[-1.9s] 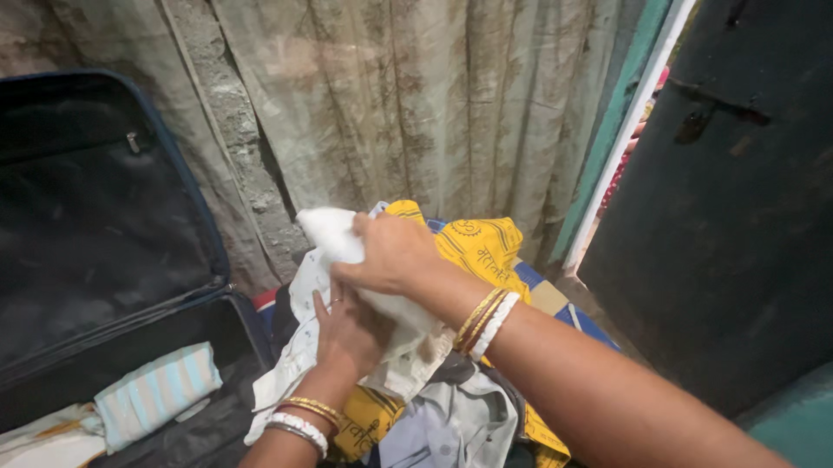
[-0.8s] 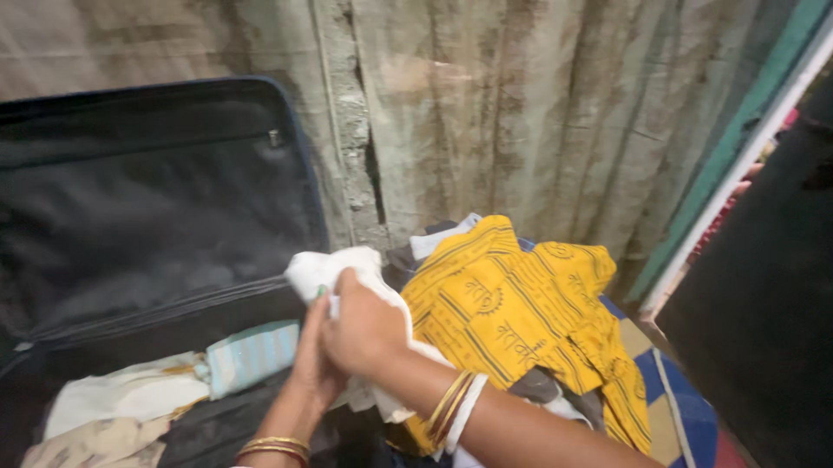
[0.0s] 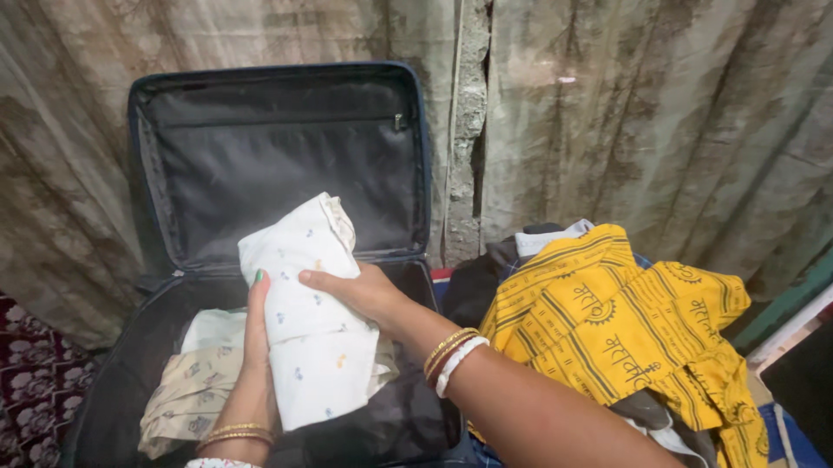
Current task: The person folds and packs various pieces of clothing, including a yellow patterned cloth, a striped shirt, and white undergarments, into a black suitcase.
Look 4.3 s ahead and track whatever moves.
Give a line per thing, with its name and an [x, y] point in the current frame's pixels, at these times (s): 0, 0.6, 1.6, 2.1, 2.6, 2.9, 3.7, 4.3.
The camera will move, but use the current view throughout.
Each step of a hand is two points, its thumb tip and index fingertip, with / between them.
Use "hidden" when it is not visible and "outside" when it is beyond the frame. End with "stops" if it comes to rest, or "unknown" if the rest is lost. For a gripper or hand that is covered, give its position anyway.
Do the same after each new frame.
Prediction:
white garment with small printed motifs: [310, 312] [275, 285] [301, 392] [317, 387] [319, 380] stops
left hand: [262, 273]/[305, 267] [260, 287]/[266, 276] [284, 403]/[238, 370] [302, 424]/[296, 376] [305, 422]/[297, 376] stops
right hand: [306, 277]/[311, 274] [320, 272]/[322, 283] [343, 398]/[353, 383] [313, 426]/[319, 370] stops

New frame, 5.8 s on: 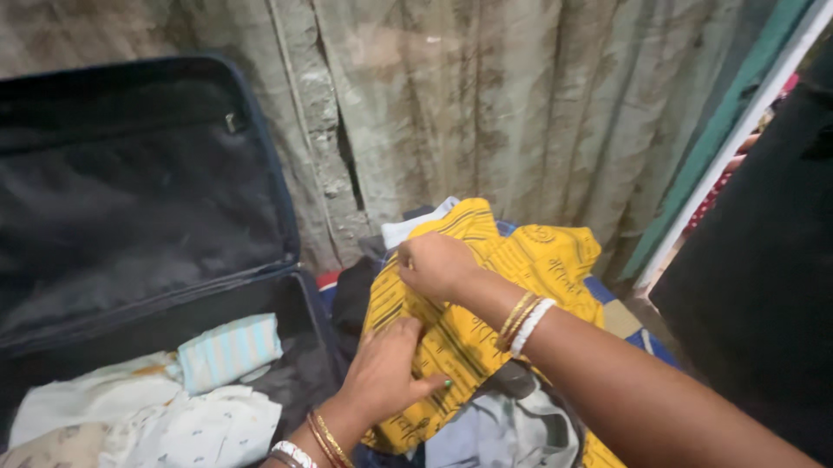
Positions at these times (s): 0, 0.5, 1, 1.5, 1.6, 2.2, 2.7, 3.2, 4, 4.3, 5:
yellow shirt with black script print: [471, 312] [442, 298] [435, 296] [403, 307] [394, 305] [406, 291] [400, 318] [413, 301] [287, 277] outside [190, 383]
left hand: [441, 376]/[422, 326] [360, 235]/[368, 237] [364, 254]/[316, 195] [290, 213]/[311, 202] [278, 213]/[297, 205] [358, 283]/[363, 289] [291, 208]/[304, 204] [342, 258]/[272, 186] [154, 195]/[155, 183] outside [218, 284]/[225, 286]
right hand: [405, 271]/[407, 268] [450, 295]/[440, 244] [436, 227]/[437, 213] [372, 257]/[375, 199] [376, 277]/[363, 254] [381, 173]/[368, 184] [324, 271]/[353, 174] [421, 179]/[395, 164] [241, 251]/[235, 271] outside [271, 252]/[263, 262]

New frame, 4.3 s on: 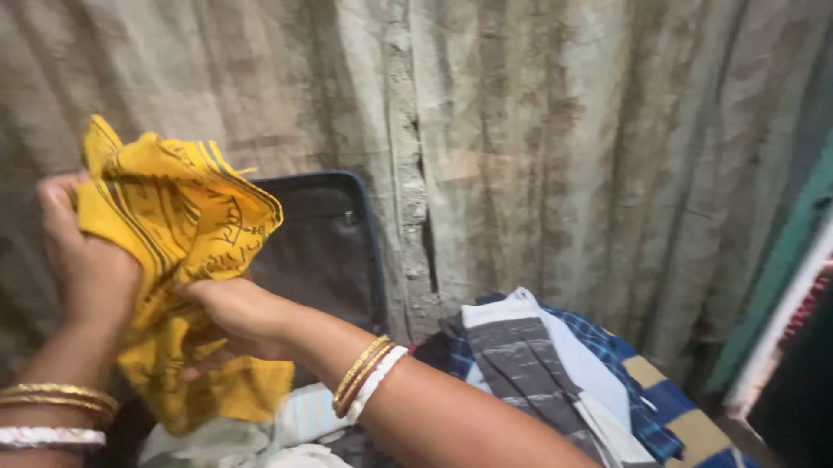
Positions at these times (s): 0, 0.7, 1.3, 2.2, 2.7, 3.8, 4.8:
yellow shirt with black script print: [185, 260] [286, 416] [298, 391] [305, 387] [391, 387] [377, 396] [373, 384]
left hand: [106, 188]/[98, 192] [325, 335]/[327, 339] [289, 308]/[309, 298] [308, 367]/[315, 358] [542, 412]/[526, 368] [438, 368]/[432, 342] [375, 412]/[372, 418]
right hand: [180, 289]/[161, 308] [363, 316]/[356, 324] [362, 332]/[366, 312] [386, 284]/[383, 284] [508, 302]/[493, 287] [453, 387]/[464, 382] [476, 360]/[492, 353]

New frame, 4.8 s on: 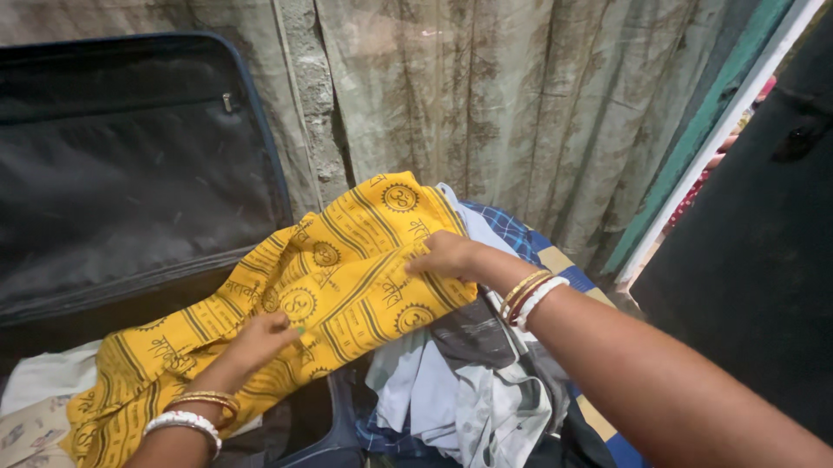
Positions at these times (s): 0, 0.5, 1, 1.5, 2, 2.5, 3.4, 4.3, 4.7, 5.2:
yellow shirt with black script print: [293, 306] [313, 324] [317, 317] [340, 316] [359, 309] [354, 292] [349, 308] [357, 314] [362, 314] [382, 282]
left hand: [300, 333]/[297, 339] [335, 349]/[325, 369] [300, 309]/[280, 287] [322, 246]/[313, 227] [343, 266]/[341, 264] [308, 198]/[311, 198] [303, 253]/[315, 247] [409, 234]/[399, 260] [375, 221]/[367, 186] [410, 160]/[412, 156]
right hand: [408, 271]/[425, 261] [416, 296]/[428, 289] [421, 243]/[428, 247] [396, 196]/[397, 194] [363, 220]/[367, 209] [385, 174]/[380, 185] [413, 193]/[413, 183] [419, 206]/[432, 231] [407, 244]/[412, 243] [474, 220]/[464, 209]

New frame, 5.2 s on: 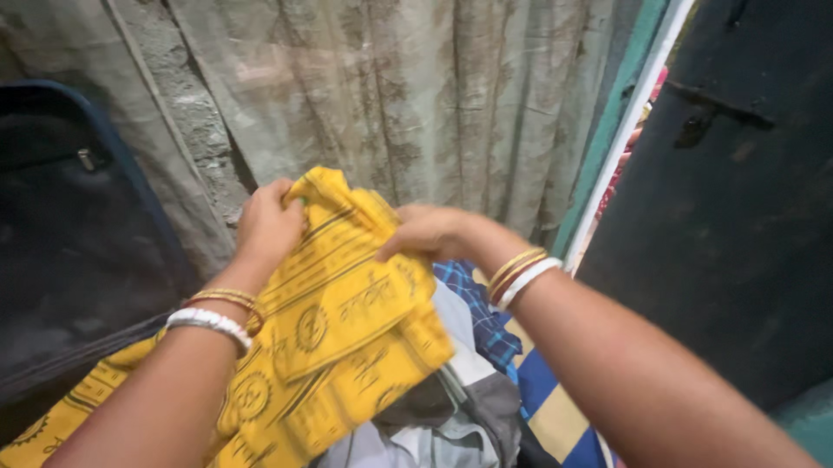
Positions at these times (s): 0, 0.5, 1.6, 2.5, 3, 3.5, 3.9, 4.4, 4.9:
yellow shirt with black script print: [286, 344] [239, 374] [301, 375] [280, 390] [256, 386] [268, 373] [275, 369] [292, 374] [320, 374]
left hand: [299, 202]/[303, 196] [330, 283]/[302, 256] outside/[67, 446] outside outside outside outside outside outside
right hand: [377, 257]/[368, 244] [351, 265]/[343, 224] [222, 365]/[190, 353] outside outside [238, 421]/[249, 411] [235, 421]/[245, 402] [188, 415]/[188, 397] [194, 451]/[171, 423]

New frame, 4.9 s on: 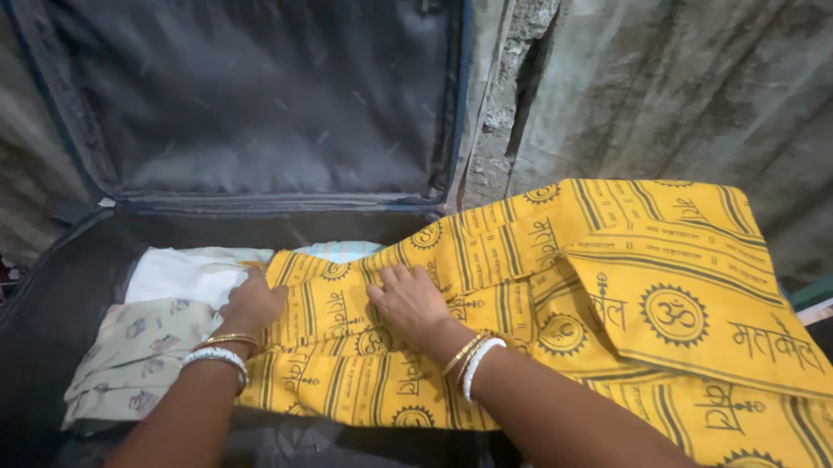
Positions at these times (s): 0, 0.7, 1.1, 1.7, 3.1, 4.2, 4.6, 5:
yellow shirt with black script print: [514, 319] [509, 318] [506, 308] [501, 308] [479, 307] [510, 324] [487, 317] [473, 308]
left hand: [286, 289]/[254, 266] [272, 274]/[247, 262] [320, 317]/[314, 260] [296, 344]/[317, 329] [535, 326]/[514, 305] [605, 272]/[600, 257] [665, 339]/[644, 251] [565, 323]/[555, 299]
right hand: [393, 327]/[381, 291] [380, 326]/[373, 302] [376, 287]/[374, 277] [392, 366]/[406, 344] [554, 257]/[552, 247] [727, 198]/[688, 175] [719, 208]/[672, 195] [651, 248]/[640, 254]

